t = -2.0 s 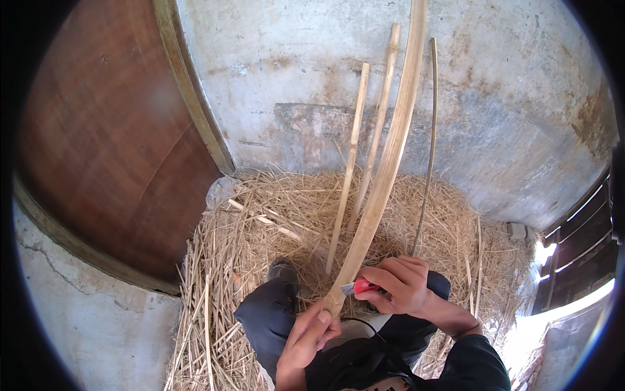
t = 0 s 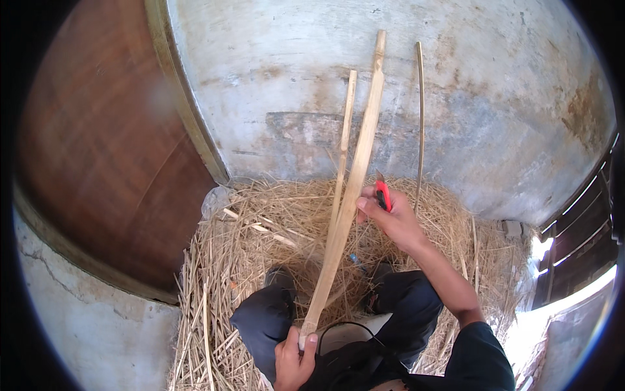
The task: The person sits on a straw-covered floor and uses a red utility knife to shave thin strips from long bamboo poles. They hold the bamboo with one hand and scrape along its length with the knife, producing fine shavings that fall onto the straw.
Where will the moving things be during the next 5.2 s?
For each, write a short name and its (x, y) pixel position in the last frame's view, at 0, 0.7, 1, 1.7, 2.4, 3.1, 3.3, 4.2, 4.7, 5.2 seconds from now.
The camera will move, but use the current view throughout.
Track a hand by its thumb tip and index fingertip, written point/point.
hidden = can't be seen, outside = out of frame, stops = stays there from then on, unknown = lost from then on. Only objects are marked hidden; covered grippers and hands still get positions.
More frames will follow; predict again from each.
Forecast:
wide split bamboo strip: (350, 200) (339, 211) (332, 238) (333, 230) (339, 238) (333, 260) (331, 274) (336, 242) (336, 242) (332, 278)
red utility knife: (384, 195) (381, 211) (407, 200) (358, 243) (358, 235) (373, 183) (381, 135) (348, 276) (351, 267) (387, 145)
left hand: (313, 335)/(310, 336) (331, 288)/(321, 275) (316, 292)/(308, 280) (319, 306)/(325, 283) (323, 302)/(327, 290) (313, 325)/(318, 313) (307, 346)/(313, 336) (318, 319)/(311, 305) (319, 319)/(311, 304) (312, 346)/(306, 333)
right hand: (360, 199)/(355, 201) (355, 226)/(353, 220) (388, 200)/(386, 195) (351, 254)/(356, 231) (349, 247)/(358, 228) (362, 189)/(364, 181) (380, 134)/(382, 137) (340, 287)/(349, 267) (342, 279)/(352, 257) (385, 150)/(385, 145)

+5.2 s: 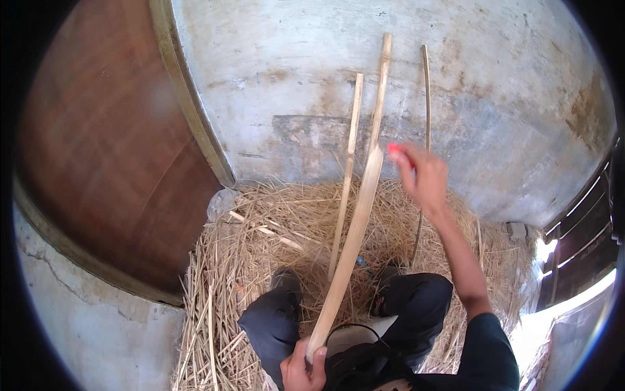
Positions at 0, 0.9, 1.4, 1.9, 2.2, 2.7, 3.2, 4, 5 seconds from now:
wide split bamboo strip: (340, 282) (344, 242) (342, 253) (326, 267) (343, 253) (343, 273) (313, 284) (369, 251) (364, 194)
red utility knife: (394, 150) (352, 282) (367, 238) (384, 209) (352, 284) (372, 230) (395, 192) (400, 222) (360, 299)
left hand: (320, 349)/(314, 336) (327, 315)/(317, 303) (328, 323)/(319, 313) (314, 333)/(318, 325) (324, 321)/(330, 312) (326, 335)/(330, 326) (299, 345)/(312, 341) (330, 330)/(332, 312) (340, 323)/(328, 320)
right hand: (392, 154)/(392, 149) (345, 292)/(353, 271) (365, 238)/(372, 224) (376, 216)/(379, 206) (345, 294)/(352, 274) (365, 239)/(373, 225) (385, 190)/(391, 189) (376, 223)/(369, 226) (355, 309)/(359, 286)

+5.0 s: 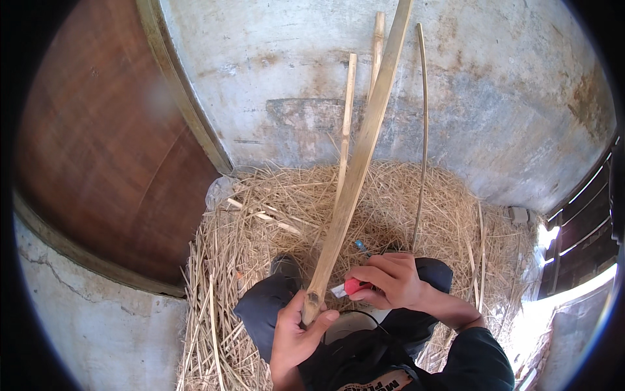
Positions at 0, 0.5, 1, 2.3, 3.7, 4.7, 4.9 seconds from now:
wide split bamboo strip: (356, 176) (355, 176) (353, 177) (355, 181) (366, 192) (314, 249) (294, 237)
red utility knife: (353, 286) (343, 292) (341, 292) (368, 283) (350, 290) (382, 91) (379, 95)
left hand: (334, 311)/(322, 308) (336, 304)/(322, 301) (338, 298)/(322, 304) (332, 308)/(321, 308) (339, 311)/(322, 311) (299, 355)/(296, 348) (284, 347)/(293, 345)
right hand: (349, 296)/(352, 273) (342, 301)/(344, 278) (340, 300)/(344, 278) (359, 289)/(366, 268) (347, 294)/(355, 277) (381, 91)/(384, 96) (382, 94)/(381, 99)

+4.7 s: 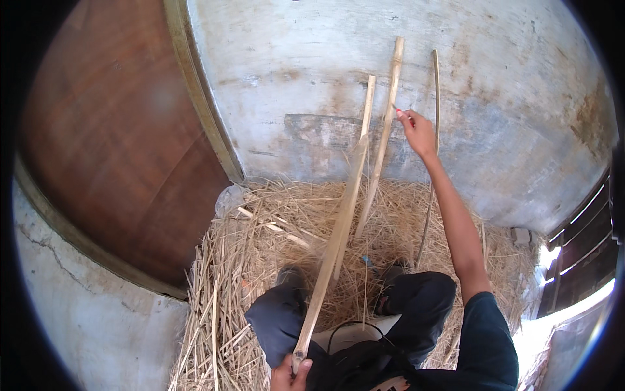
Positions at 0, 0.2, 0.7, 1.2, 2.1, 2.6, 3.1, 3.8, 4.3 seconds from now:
wide split bamboo strip: (330, 259) (310, 247) (374, 195) (388, 195) (373, 196) (391, 227) (370, 208) stops
red utility knife: (400, 113) (397, 117) (375, 256) (367, 288) (363, 279) (434, 182) (363, 290) (359, 293) (358, 293)
left hand: (308, 360)/(304, 353) (293, 352)/(300, 351) (328, 306)/(340, 313) (346, 299)/(352, 304) (346, 295)/(341, 295) (344, 333)/(339, 334) (338, 311)/(334, 311) (346, 309)/(338, 309) (344, 311)/(336, 312)
right hand: (400, 113)/(401, 118) (401, 116)/(399, 121) (366, 265)/(374, 246) (361, 297)/(370, 275) (358, 288)/(367, 268) (426, 181)/(428, 176) (356, 299)/(364, 278) stops

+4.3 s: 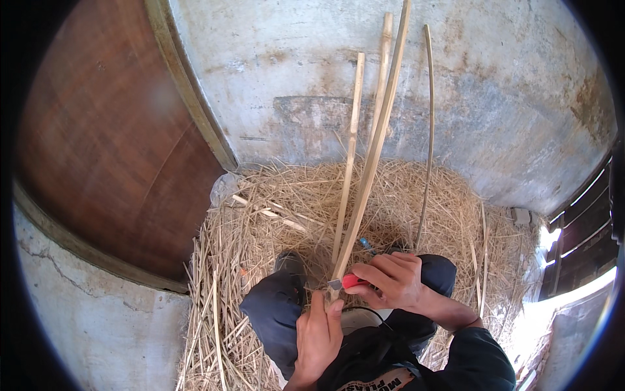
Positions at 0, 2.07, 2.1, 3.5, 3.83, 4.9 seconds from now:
wide split bamboo strip: (363, 191) (346, 243) (346, 243) (336, 185) (370, 179) (361, 184)
red utility knife: (352, 281) (391, 137) (393, 133) (402, 165) (396, 190) (392, 183)
left hand: (338, 300)/(330, 300) (320, 331)/(320, 331) (321, 334)/(321, 333) (292, 303)/(324, 314) (322, 299)/(320, 287) (345, 302)/(318, 283)
right hand: (346, 289)/(356, 269) (375, 145)/(377, 140) (377, 139)/(380, 134) (379, 168)/(366, 165) (361, 203)/(354, 195) (360, 195)/(364, 194)

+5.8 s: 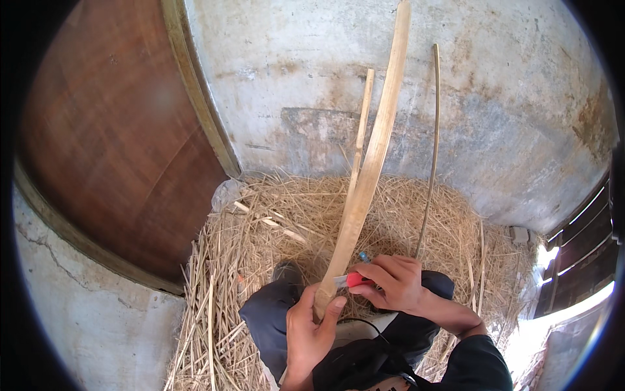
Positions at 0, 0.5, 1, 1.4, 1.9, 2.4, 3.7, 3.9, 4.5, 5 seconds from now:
wide split bamboo strip: (363, 194) (365, 194) (358, 206) (366, 200) (368, 202) (368, 207) (314, 238) (319, 210) (351, 193) (359, 195)
red utility knife: (356, 280) (357, 279) (401, 240) (363, 281) (359, 282) (362, 278) (400, 153) (384, 196) (349, 290) (350, 290)
left hand: (341, 298)/(331, 286) (341, 296)/(331, 288) (335, 305)/(327, 301) (343, 303)/(328, 297) (339, 302)/(330, 299) (338, 305)/(330, 303) (297, 335)/(301, 342) (300, 323)/(307, 334) (327, 305)/(324, 310) (332, 304)/(336, 305)
right hand: (349, 291)/(357, 268) (350, 287)/(360, 266) (389, 246)/(397, 231) (354, 292)/(363, 271) (353, 291)/(362, 271) (354, 287)/(365, 268) (395, 152)/(398, 154) (374, 201)/(375, 195) (344, 299)/(351, 277) (343, 298)/(350, 278)

